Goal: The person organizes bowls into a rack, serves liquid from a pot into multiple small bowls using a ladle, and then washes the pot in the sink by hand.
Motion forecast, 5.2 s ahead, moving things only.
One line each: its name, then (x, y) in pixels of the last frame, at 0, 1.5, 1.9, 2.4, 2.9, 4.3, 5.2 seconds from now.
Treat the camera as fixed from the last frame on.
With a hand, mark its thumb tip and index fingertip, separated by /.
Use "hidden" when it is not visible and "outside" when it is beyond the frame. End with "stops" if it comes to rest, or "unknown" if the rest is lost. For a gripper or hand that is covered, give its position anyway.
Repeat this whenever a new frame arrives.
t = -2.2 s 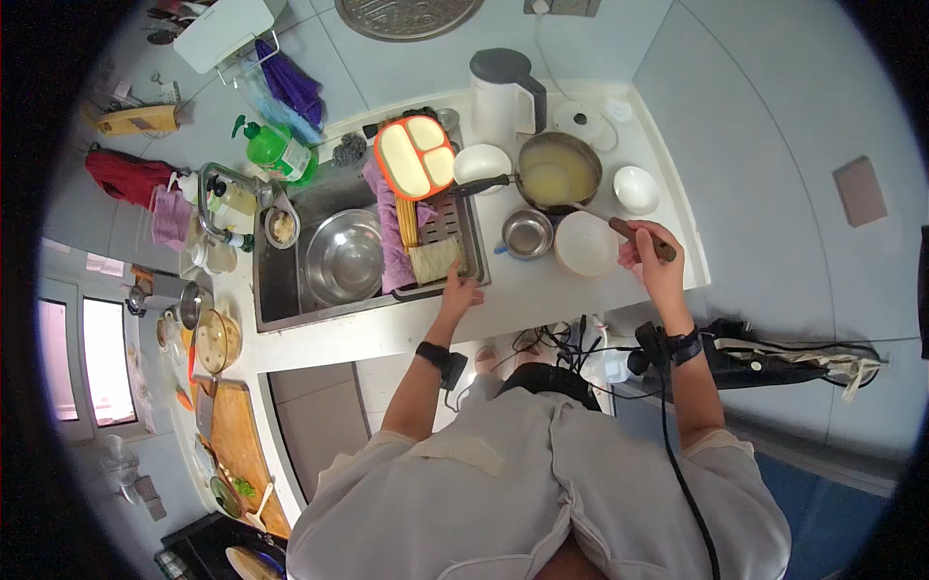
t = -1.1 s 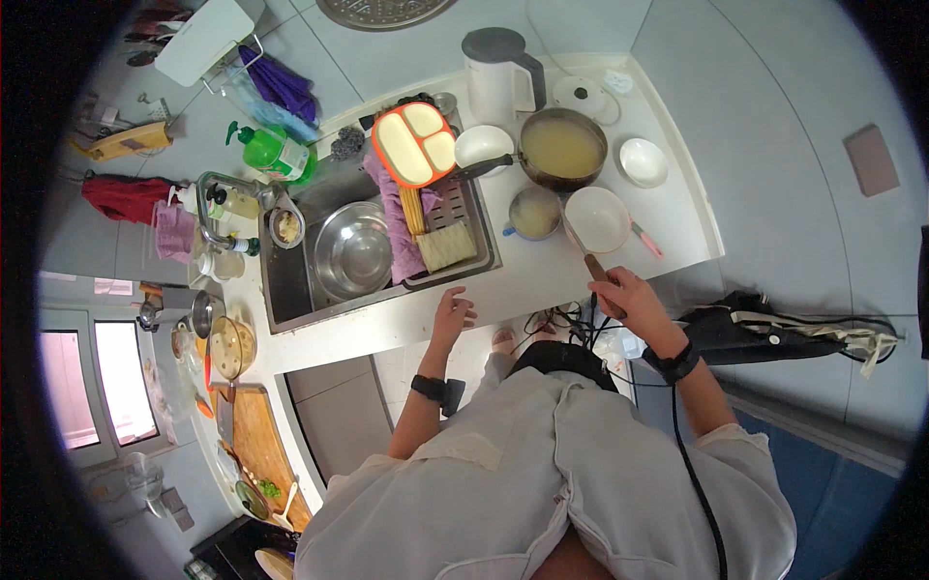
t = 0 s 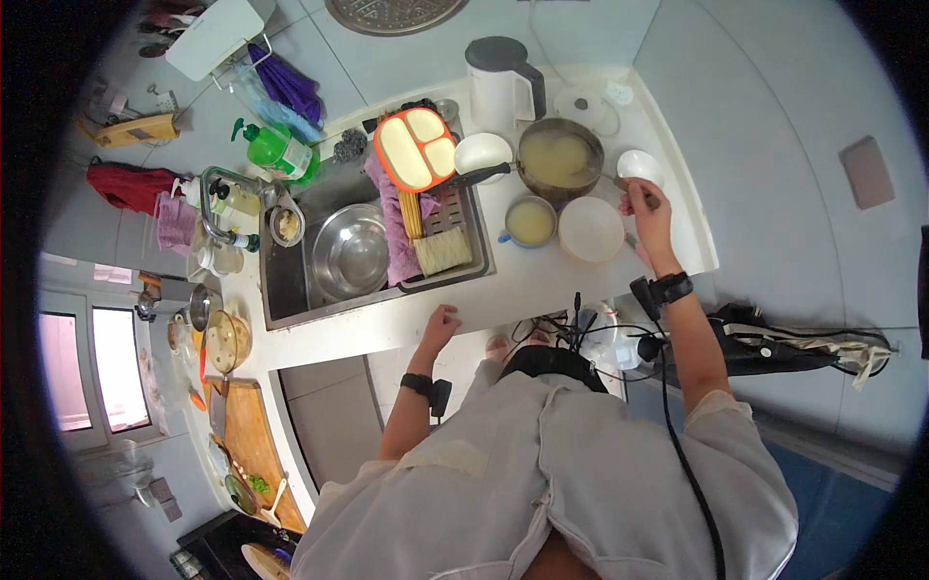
metal ladle with wooden handle: (604, 175) (608, 237) (640, 254) (643, 210) (601, 174) (638, 255) (610, 175)
left hand: (458, 323)/(455, 311) (457, 321)/(455, 309) (454, 320)/(452, 308) (455, 319)/(452, 309) (455, 318)/(452, 309) (455, 319)/(453, 311) (588, 263)/(580, 242)
right hand: (630, 188)/(624, 185) (668, 251)/(652, 249) (682, 282)/(672, 276) (683, 262)/(679, 251) (618, 191)/(614, 185) (675, 286)/(667, 274) (632, 208)/(628, 194)

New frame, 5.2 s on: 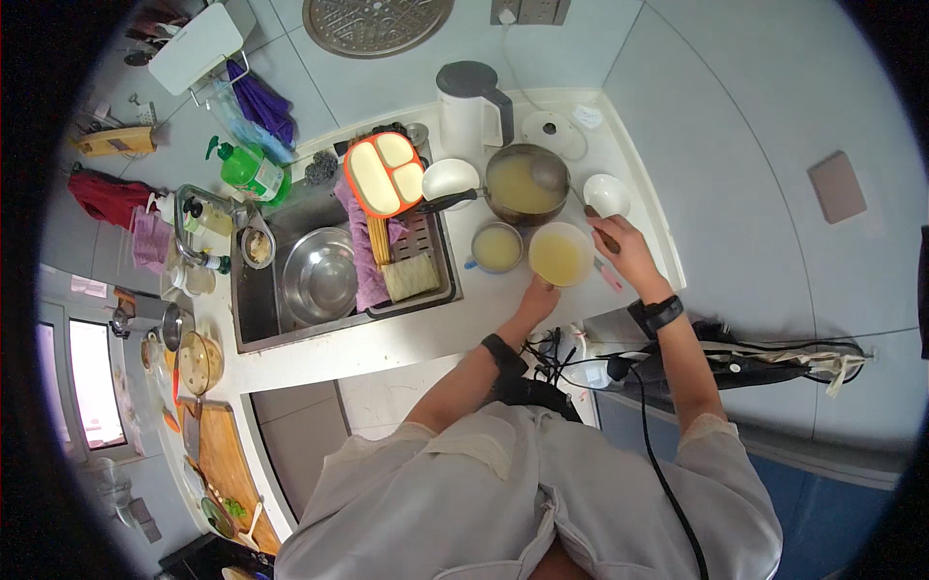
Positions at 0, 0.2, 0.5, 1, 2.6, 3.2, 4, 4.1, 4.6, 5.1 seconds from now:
metal ladle with wooden handle: (578, 202) (575, 202) (580, 198) (620, 223) (568, 200) (621, 240) (591, 191) (579, 197) (578, 194) (629, 231)
left hand: (556, 287)/(548, 266) (562, 297)/(558, 284) (477, 275)/(475, 270) (431, 312)/(431, 307) (437, 340)/(437, 326) stops
right hand: (599, 234)/(595, 220) (590, 222)/(588, 212) (621, 199)/(611, 199) (686, 234)/(667, 232) (610, 201)/(600, 201) (685, 256)/(669, 253) (618, 242)/(613, 230) (597, 235)/(590, 224) (626, 194)/(614, 195) (696, 246)/(680, 244)

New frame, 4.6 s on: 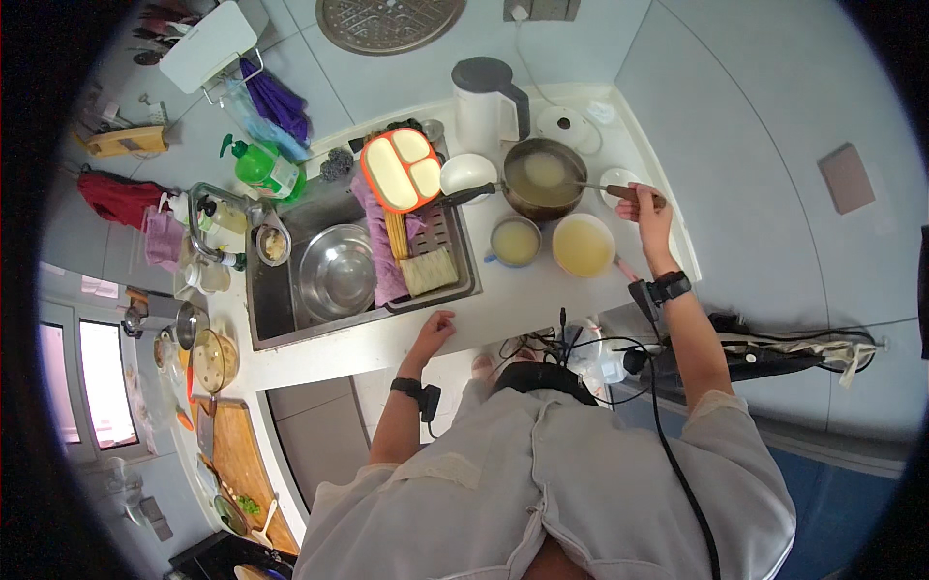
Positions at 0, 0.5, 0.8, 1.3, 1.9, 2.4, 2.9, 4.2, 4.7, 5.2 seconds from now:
metal ladle with wooden handle: (594, 186) (645, 222) (640, 265) (602, 184) (601, 191) (647, 233) (631, 265) (597, 191) (626, 181) (666, 205)
right hand: (641, 185)/(629, 186) (712, 236)/(695, 234) (682, 292)/(677, 286) (633, 233)/(631, 221) (655, 191)/(641, 191) (709, 249)/(692, 247) (661, 324)/(658, 311) (642, 195)/(631, 195) (681, 188)/(667, 187) (710, 218)/(698, 216)

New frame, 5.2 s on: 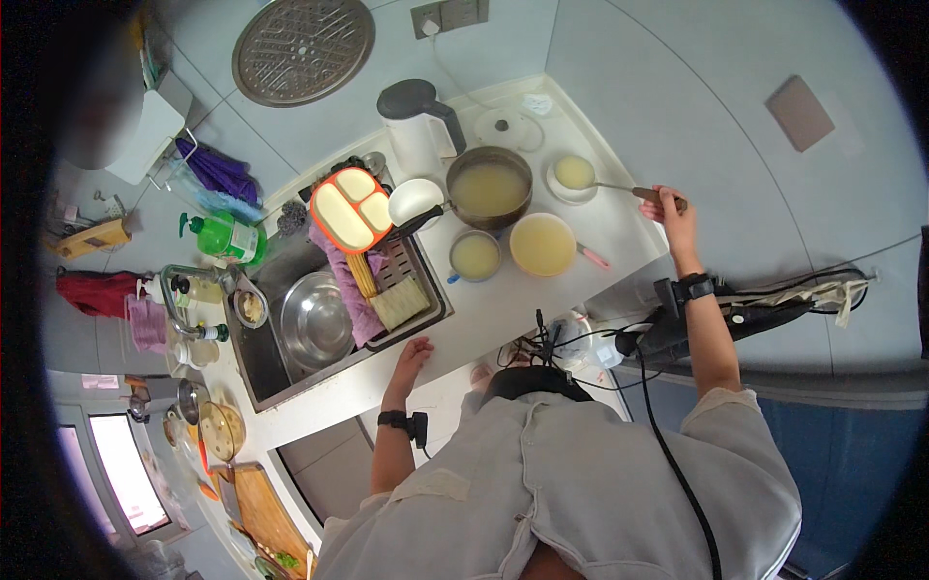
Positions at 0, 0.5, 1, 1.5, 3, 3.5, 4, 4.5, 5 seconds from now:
metal ladle with wooden handle: (617, 186) (599, 198) (581, 166) (519, 185) (591, 188) (519, 187) (523, 192) (589, 167) (597, 188)
right hand: (664, 187)/(653, 188) (635, 200)/(626, 199) (610, 217)/(604, 209) (543, 217)/(540, 209) (619, 226)/(614, 217) (553, 229)/(544, 221) (573, 175)/(561, 179) (651, 157)/(635, 161) (625, 225)/(619, 216)

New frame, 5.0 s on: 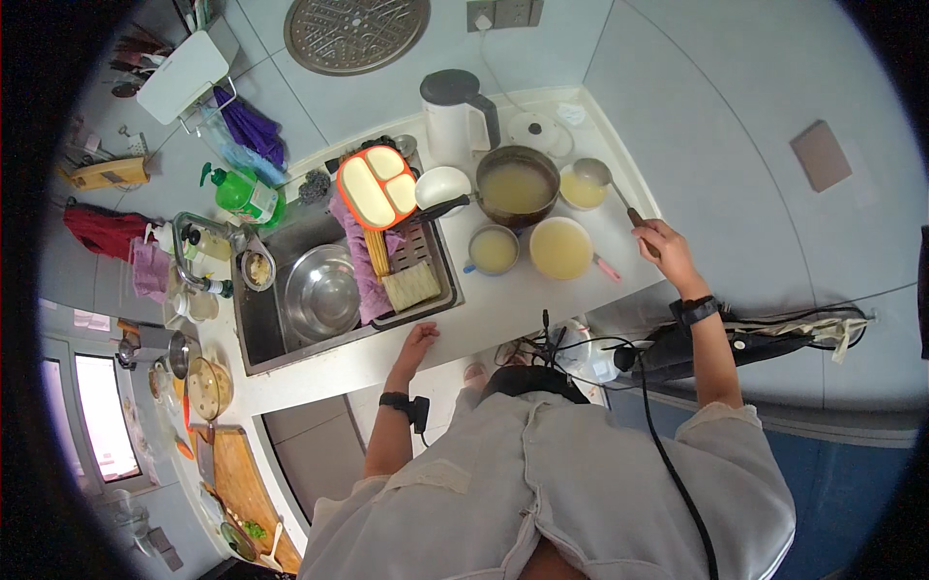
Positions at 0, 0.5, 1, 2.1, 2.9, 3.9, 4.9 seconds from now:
metal ladle with wooden handle: (621, 202) (548, 192) (584, 181) (584, 190) (536, 204) (498, 170) (547, 186)
left hand: (433, 341)/(436, 326) (434, 338)/(437, 324) (436, 338)/(438, 325) (433, 232)/(426, 213) (481, 274)/(471, 258) (443, 361)/(434, 354) (422, 227)/(412, 212)
right hand: (643, 241)/(639, 231) (581, 231)/(574, 223) (645, 175)/(629, 178) (629, 207)/(622, 204) (570, 195)/(561, 198) (551, 147)/(540, 154) (573, 217)/(573, 209)

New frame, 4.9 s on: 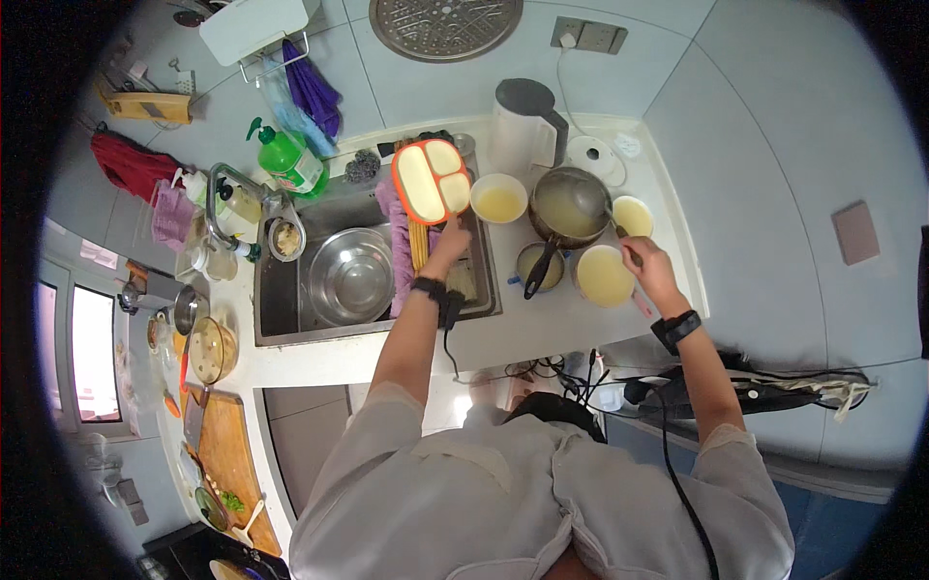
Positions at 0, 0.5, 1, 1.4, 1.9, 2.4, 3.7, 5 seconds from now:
metal ladle with wooden handle: (610, 216) (601, 233) (618, 214) (585, 187) (559, 204) (614, 219) (581, 192) (721, 240)
dark saucepan with black handle: (569, 206) (569, 206) (569, 206) (569, 206) (569, 206) (569, 206) (569, 206) (595, 196)
left hand: (470, 230)/(462, 213) (481, 226)/(479, 204) (465, 327)/(462, 321) (452, 354)/(451, 365) (451, 350)/(453, 364) (448, 349)/(451, 363) (450, 342)/(453, 357) (556, 272)/(550, 256)
right hand: (629, 250)/(630, 243) (640, 232)/(630, 234) (677, 210)/(662, 213) (644, 180)/(629, 184) (596, 249)/(589, 238) (635, 237)/(634, 232) (627, 194)/(616, 193) (773, 300)/(760, 287)

